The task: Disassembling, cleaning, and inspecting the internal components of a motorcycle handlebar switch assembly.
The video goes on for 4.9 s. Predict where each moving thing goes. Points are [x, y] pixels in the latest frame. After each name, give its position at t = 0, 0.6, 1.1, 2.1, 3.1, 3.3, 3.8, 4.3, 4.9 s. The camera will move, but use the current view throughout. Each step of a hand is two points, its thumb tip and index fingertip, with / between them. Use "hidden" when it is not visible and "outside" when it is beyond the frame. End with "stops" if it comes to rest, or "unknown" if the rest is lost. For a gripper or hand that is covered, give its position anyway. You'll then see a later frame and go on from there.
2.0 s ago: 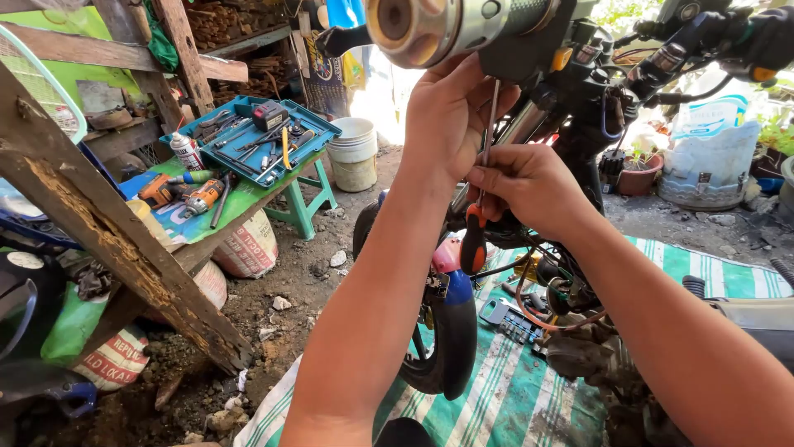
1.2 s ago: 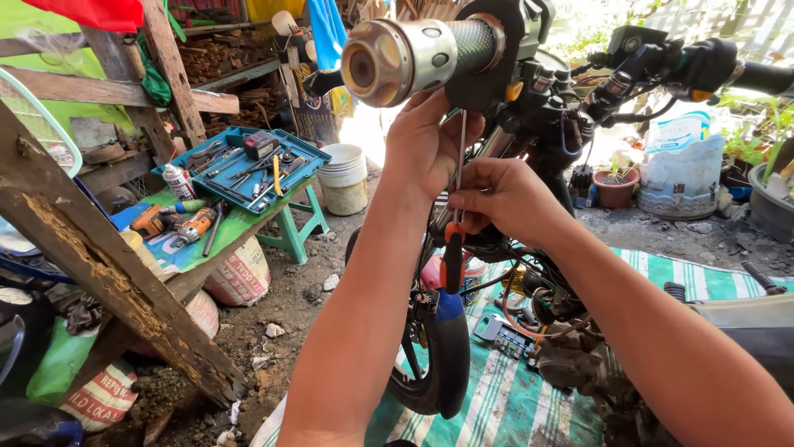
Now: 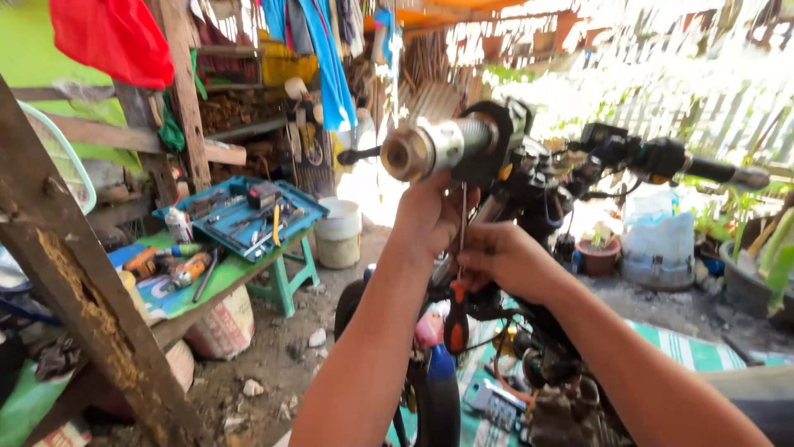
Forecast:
orange and black screwdriver: [460, 273] [464, 268] [465, 267] [452, 264] [461, 269] [452, 270] [485, 298] [500, 266] [497, 267]
black handlebar switch housing: [494, 147] [495, 142] [495, 142] [485, 137] [496, 133] [490, 133] [482, 130] stops
left hand: [450, 166]/[453, 162] [449, 160]/[458, 158] [452, 166]/[457, 160] [445, 160]/[451, 155] [457, 158]/[458, 154] [450, 159]/[452, 153] [447, 160]/[451, 158] [439, 229]/[436, 218] [435, 228]/[435, 219]
right hand: [456, 258]/[452, 250] [456, 255]/[456, 249] [455, 251]/[455, 249] [447, 260]/[442, 254] [444, 257]/[452, 253] [441, 255]/[448, 252] [476, 294]/[474, 295] [491, 253]/[485, 252] [489, 252]/[477, 252]

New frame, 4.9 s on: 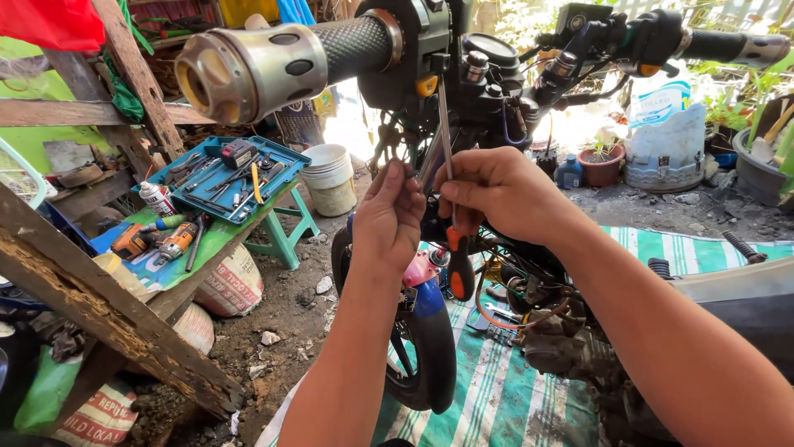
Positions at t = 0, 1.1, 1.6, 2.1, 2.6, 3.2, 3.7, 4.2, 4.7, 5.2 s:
orange and black screwdriver: [453, 205] [453, 205] [448, 208] [439, 217] [435, 205] [440, 208] [441, 209] [439, 208] [443, 215] [438, 215]
left hand: [396, 171]/[396, 161] [477, 284]/[447, 262] [468, 280]/[441, 262] [454, 288]/[430, 277] [451, 276]/[427, 259] [457, 281]/[432, 268] [464, 280]/[430, 267] [453, 286]/[411, 248] [428, 280]/[433, 270] [422, 296]/[431, 269]
right hand: [444, 191]/[432, 192] [455, 182]/[429, 185] [450, 172]/[424, 164] [450, 68]/[454, 57] [471, 73]/[450, 68] [446, 105]/[438, 81] [454, 98]/[449, 79] [423, 179]/[439, 170] [433, 187]/[431, 168] [423, 185]/[430, 172]

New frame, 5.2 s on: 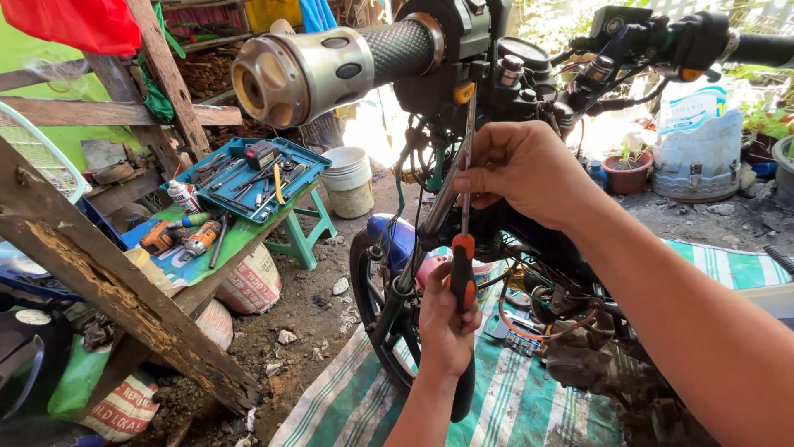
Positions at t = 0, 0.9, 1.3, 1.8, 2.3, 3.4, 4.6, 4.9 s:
orange and black screwdriver: [465, 214] [480, 213] stops
left hand: [446, 293]/[455, 267] [454, 287]/[473, 270] [461, 277]/[487, 277] [485, 298]/[484, 278] [474, 293]/[485, 279] [445, 274]/[501, 293] [471, 287]/[481, 272] [469, 284]/[479, 269]
right hand: [453, 183]/[461, 170] [466, 184]/[477, 174] [469, 182]/[471, 170] [469, 175]/[476, 164] [465, 175]/[473, 162] [476, 166]/[460, 152] [470, 151]/[473, 139] [499, 86]/[500, 83]

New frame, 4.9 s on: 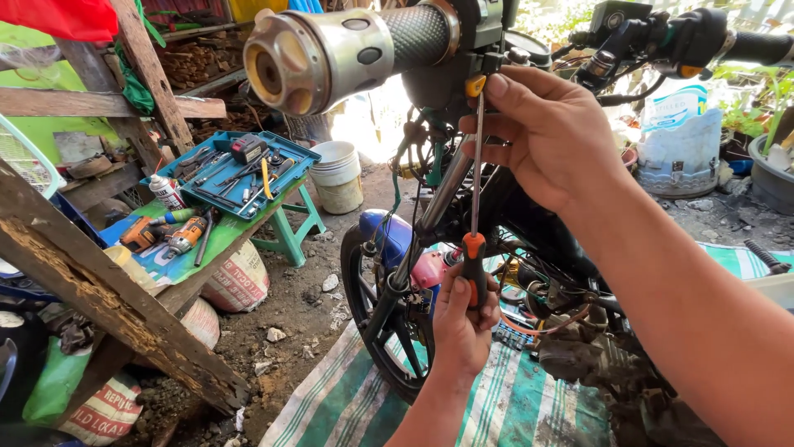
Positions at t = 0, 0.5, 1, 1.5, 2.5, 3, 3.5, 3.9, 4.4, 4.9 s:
orange and black screwdriver: [475, 214] [485, 238] [422, 339] [398, 340] [307, 405] [301, 289] [263, 301] [247, 267] [264, 232] [262, 176]
black handlebar switch housing: [455, 52] [455, 52] [455, 52] [460, 26] [442, 66] [463, 92] [446, 68] [446, 42] stops
left hand: [460, 282]/[470, 267] [466, 297]/[482, 283] [423, 398]/[447, 383] [422, 379]/[434, 382] outside [276, 310]/[291, 331] [241, 320]/[258, 348] [213, 290]/[233, 309] [235, 240]/[244, 248] [212, 175]/[203, 191]
right hand: [493, 81]/[494, 78] [500, 124]/[486, 122] [516, 186]/[504, 172] [468, 119]/[467, 123] [479, 192]/[490, 193] [507, 242]/[541, 235] [493, 226]/[495, 220] [383, 298]/[385, 307] [286, 275]/[299, 265] [277, 253]/[267, 255]

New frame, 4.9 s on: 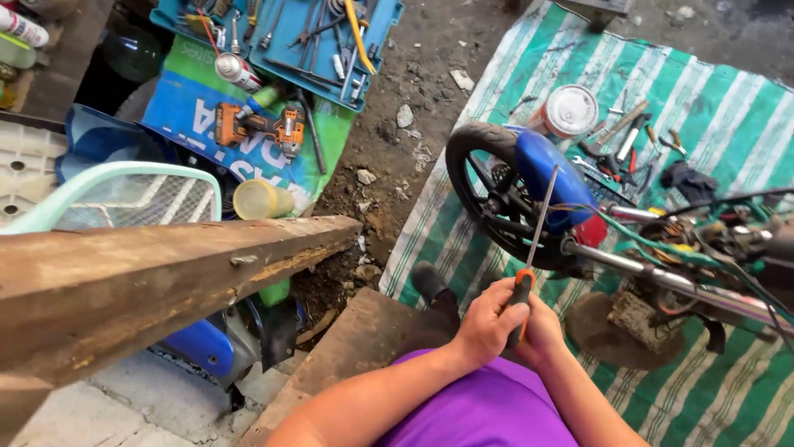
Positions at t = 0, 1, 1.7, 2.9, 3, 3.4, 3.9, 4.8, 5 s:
orange and black screwdriver: [531, 258] [405, 202] [313, 90] [319, 42] stops
left hand: [522, 308]/[516, 323] [419, 222]/[423, 232] [328, 111]/[333, 120] [443, 201]/[489, 221] [465, 254]/[483, 274] [447, 283]/[450, 290] [666, 360]/[670, 346] outside outside
right hand: [515, 288]/[506, 290] [406, 8]/[408, 12] [467, 186]/[464, 192] [478, 221]/[488, 200] [527, 272]/[520, 280] [638, 422]/[627, 425] outside outside outside

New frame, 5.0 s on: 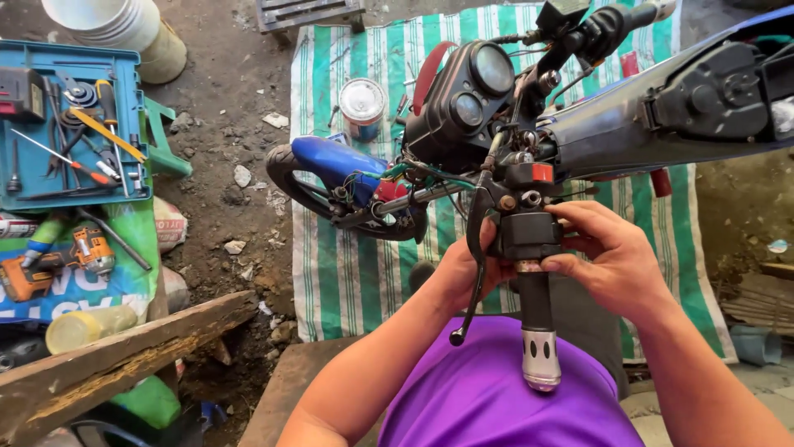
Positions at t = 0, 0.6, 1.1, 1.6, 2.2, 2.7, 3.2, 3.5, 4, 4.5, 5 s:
black handlebar switch housing: [528, 235] [534, 235] [536, 234] [534, 235] [512, 254] [510, 259] [506, 300] [528, 300] [540, 283] [474, 299] [428, 301]
left hand: [489, 222]/[521, 223] [499, 222]/[522, 218] [503, 224]/[519, 217] [501, 224]/[523, 214] [494, 234]/[510, 222] [500, 233]/[510, 239] [491, 267]/[502, 255] [491, 259]/[507, 253] [485, 264]/[503, 254] [474, 290]/[481, 257] [421, 277]/[439, 267]
right hand: [545, 261]/[547, 210] [555, 266]/[554, 209] [558, 262]/[557, 209] [547, 263]/[550, 208] [508, 290]/[509, 227] [517, 290]/[510, 227] [525, 331]/[509, 288] [538, 336]/[531, 288] [573, 316]/[548, 255] [483, 411]/[485, 396] [585, 291]/[580, 285]

